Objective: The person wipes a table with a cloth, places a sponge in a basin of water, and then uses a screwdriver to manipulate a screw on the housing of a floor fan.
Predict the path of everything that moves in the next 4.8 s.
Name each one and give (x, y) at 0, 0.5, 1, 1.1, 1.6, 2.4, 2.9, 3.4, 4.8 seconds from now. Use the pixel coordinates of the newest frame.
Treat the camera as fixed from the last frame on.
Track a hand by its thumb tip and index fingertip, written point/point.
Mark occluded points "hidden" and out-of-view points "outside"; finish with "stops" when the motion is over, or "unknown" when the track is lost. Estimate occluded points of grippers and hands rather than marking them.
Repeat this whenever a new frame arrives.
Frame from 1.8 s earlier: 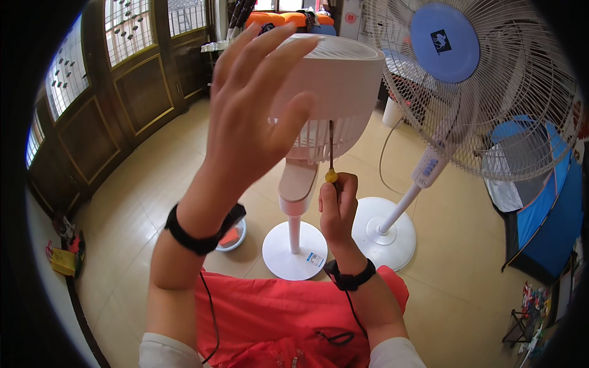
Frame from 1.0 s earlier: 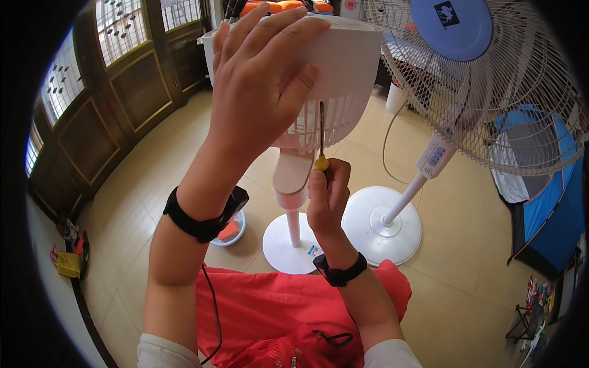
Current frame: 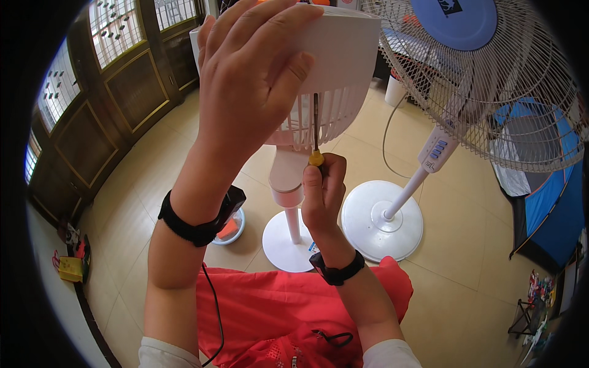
white pedestal fan with drum-shaped head: (299, 98) (298, 96) (296, 94) (297, 94) (302, 95) (305, 94) (308, 94) stops
left hand: (308, 54)/(322, 14) (307, 55)/(319, 15) (301, 58)/(310, 22) (302, 58)/(311, 21) (306, 59)/(313, 20) (306, 57)/(309, 17) (306, 55)/(314, 16) (303, 55)/(309, 17) (308, 55)/(316, 16)
right hand: (311, 167)/(316, 161) (303, 168)/(321, 159) (314, 167)/(309, 158) (317, 169)/(309, 159) (312, 171)/(310, 162) (325, 156)/(300, 169) (324, 165)/(305, 162) (314, 169)/(310, 160) (301, 166)/(310, 164)

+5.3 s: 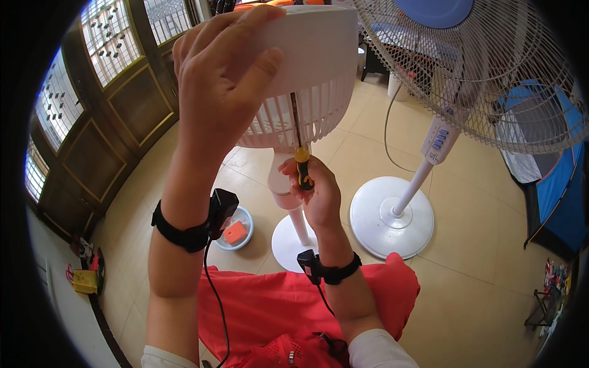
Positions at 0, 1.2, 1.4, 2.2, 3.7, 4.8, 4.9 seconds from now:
right hand: (317, 160)/(293, 167) (308, 163)/(290, 169) (296, 168)/(294, 167) (319, 168)/(291, 165) (316, 158)/(293, 166) (317, 155)/(290, 151) (314, 157)/(290, 159)

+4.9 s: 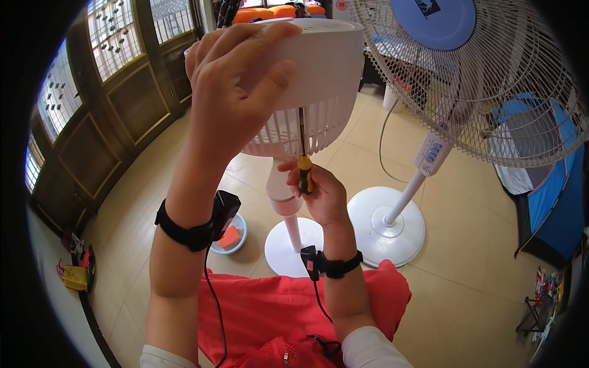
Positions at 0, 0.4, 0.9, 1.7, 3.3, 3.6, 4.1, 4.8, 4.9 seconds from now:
right hand: (315, 166)/(291, 167) (303, 178)/(301, 170) (318, 165)/(293, 169) (306, 172)/(304, 164) (314, 166)/(299, 188) (322, 165)/(303, 186) (305, 178)/(305, 172) (322, 164)/(302, 177) (318, 164)/(302, 183)

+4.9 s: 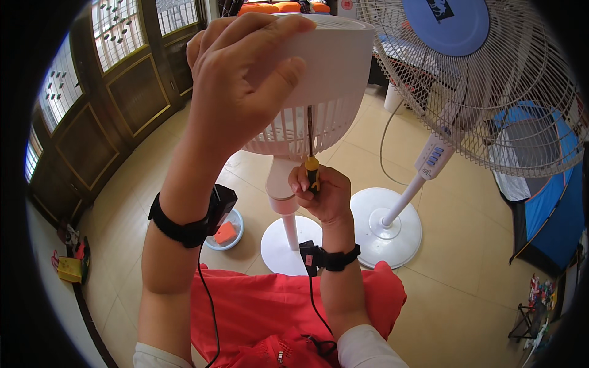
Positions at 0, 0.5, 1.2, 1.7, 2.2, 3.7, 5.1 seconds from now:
yellow and black screwdriver: (311, 159) (307, 158) (310, 157) (309, 160) (309, 158) (307, 160) (336, 176)
left hand: (295, 66)/(304, 30) (301, 65)/(309, 28) (297, 64)/(308, 36) (300, 68)/(306, 31) (294, 70)/(305, 32) (276, 157)/(305, 155) (288, 145)/(313, 135)
right hand: (321, 163)/(303, 182) (315, 175)/(298, 175) (321, 173)/(308, 163) (313, 179)/(301, 171) (312, 173)/(305, 161) (319, 171)/(296, 179) (342, 195)/(337, 191)

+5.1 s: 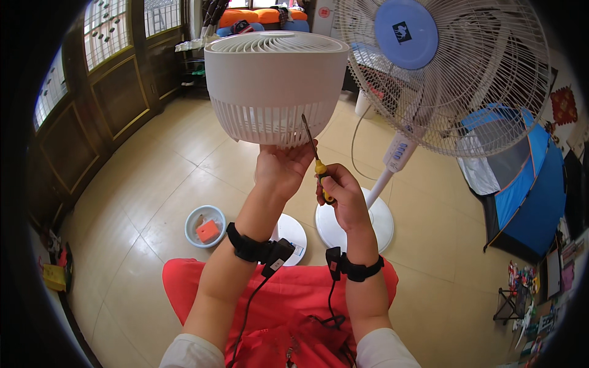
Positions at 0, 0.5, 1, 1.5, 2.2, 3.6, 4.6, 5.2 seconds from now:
yellow and black screwdriver: (318, 162) (329, 174) (347, 155) (315, 152) (285, 179) (293, 168) (294, 168) (283, 169)
white pedestal fan with drum-shaped head: (275, 103) (275, 103) (275, 103) (275, 103) (306, 101) (257, 106) (245, 110) (243, 115)
left hand: (277, 140)/(297, 131) (284, 152)/(301, 148) (238, 153)/(237, 151) (218, 136)/(219, 130) (275, 169)/(278, 157) (249, 169)/(243, 173) (247, 173)/(239, 176) (236, 127)/(226, 96)
right hand: (323, 177)/(319, 174) (335, 188)/(333, 186) (333, 170)/(336, 167) (303, 162)/(300, 168) (273, 191)/(273, 197) (289, 170)/(285, 179) (289, 172)/(285, 180) (286, 180)/(277, 189)

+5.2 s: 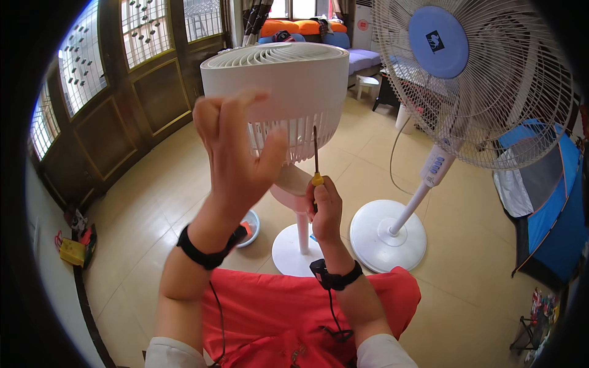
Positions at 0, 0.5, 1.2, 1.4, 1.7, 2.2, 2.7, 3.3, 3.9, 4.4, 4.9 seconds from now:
yellow and black screwdriver: (318, 175) (305, 169) stops
white pedestal fan with drum-shaped head: (279, 115) (286, 116) (292, 117) (290, 116) stops
left hand: (272, 126)/(262, 96) (296, 84)/(298, 60) (292, 81)/(298, 63) stops
right hand: (320, 186)/(310, 194) (310, 176)/(300, 187) (310, 176)/(298, 187) (312, 175)/(294, 184) (312, 180)/(294, 184) (312, 169)/(301, 187) (313, 174)/(291, 176) (292, 182)/(305, 180) (311, 170)/(295, 176) (316, 172)/(297, 173) (291, 180)/(307, 177)

